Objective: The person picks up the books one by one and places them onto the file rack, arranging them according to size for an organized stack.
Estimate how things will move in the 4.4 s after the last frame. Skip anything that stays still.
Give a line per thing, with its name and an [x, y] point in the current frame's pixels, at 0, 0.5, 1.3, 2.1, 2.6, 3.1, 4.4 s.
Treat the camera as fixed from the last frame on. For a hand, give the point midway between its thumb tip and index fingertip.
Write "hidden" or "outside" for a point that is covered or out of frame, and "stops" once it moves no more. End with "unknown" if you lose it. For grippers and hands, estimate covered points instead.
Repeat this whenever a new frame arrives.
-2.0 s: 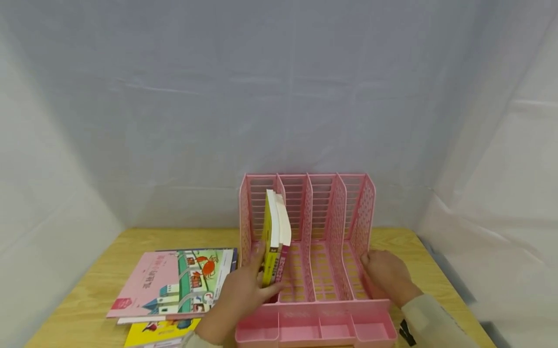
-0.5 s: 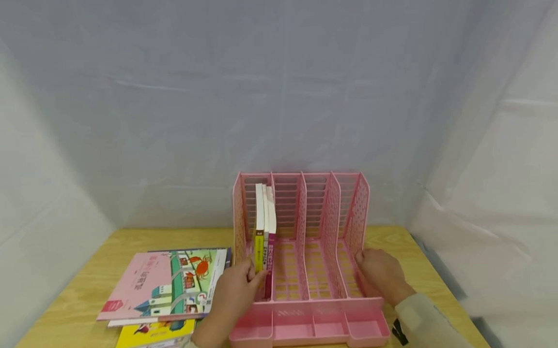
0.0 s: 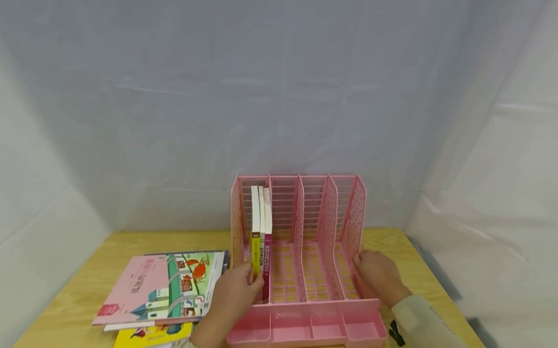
pink picture book with a crab: [160, 288] [160, 288] [166, 288] [167, 286] [147, 262] [176, 253] [183, 245]
left hand: [251, 275] [242, 280] [113, 298] [120, 299] [97, 248] [163, 243] [177, 248]

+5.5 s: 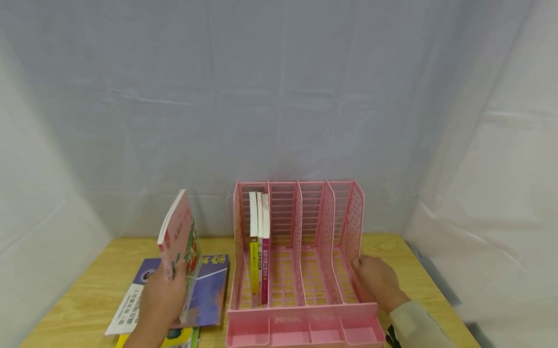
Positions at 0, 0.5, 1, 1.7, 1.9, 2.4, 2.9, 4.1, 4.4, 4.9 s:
pink picture book with a crab: [181, 248] [181, 249] [184, 248] [182, 248] [181, 249] [181, 250] [181, 249] [181, 250] [178, 250] [163, 260]
left hand: [175, 252] [175, 252] [178, 252] [175, 253] [175, 253] [175, 253] [175, 254] [176, 252] [173, 254] [158, 262]

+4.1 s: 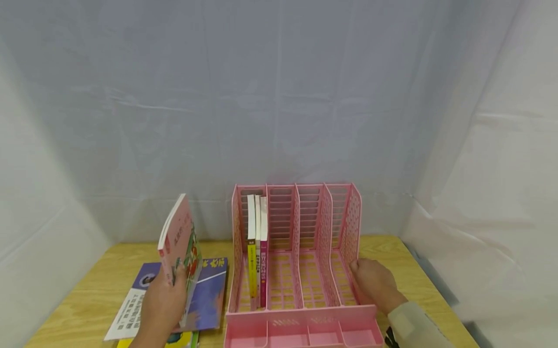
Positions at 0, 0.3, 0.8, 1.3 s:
pink picture book with a crab: [180, 252] [177, 252] [162, 263] [164, 256]
left hand: [175, 255] [173, 257] [157, 264] [160, 263]

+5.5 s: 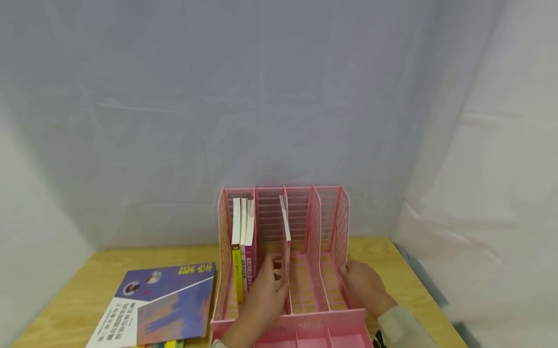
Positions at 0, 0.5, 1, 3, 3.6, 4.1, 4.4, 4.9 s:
purple and white art books: [159, 303] [159, 303] [159, 303] [161, 303] [157, 300] [153, 297] [147, 290] [183, 285]
left hand: [279, 265] [280, 269] [279, 271] [115, 328] unknown

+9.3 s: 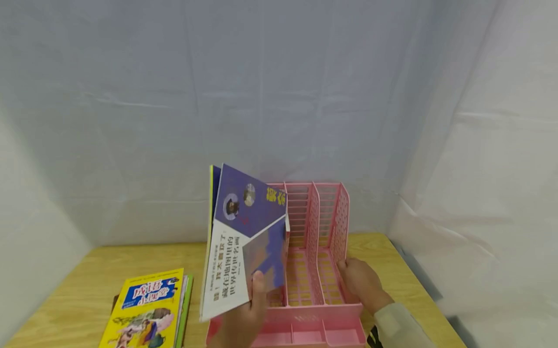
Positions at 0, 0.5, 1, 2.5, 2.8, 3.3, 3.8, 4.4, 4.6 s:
purple and white art books: hidden [248, 236] [280, 240] [278, 237] [280, 236] [278, 236] [280, 236] [274, 242] [274, 242]

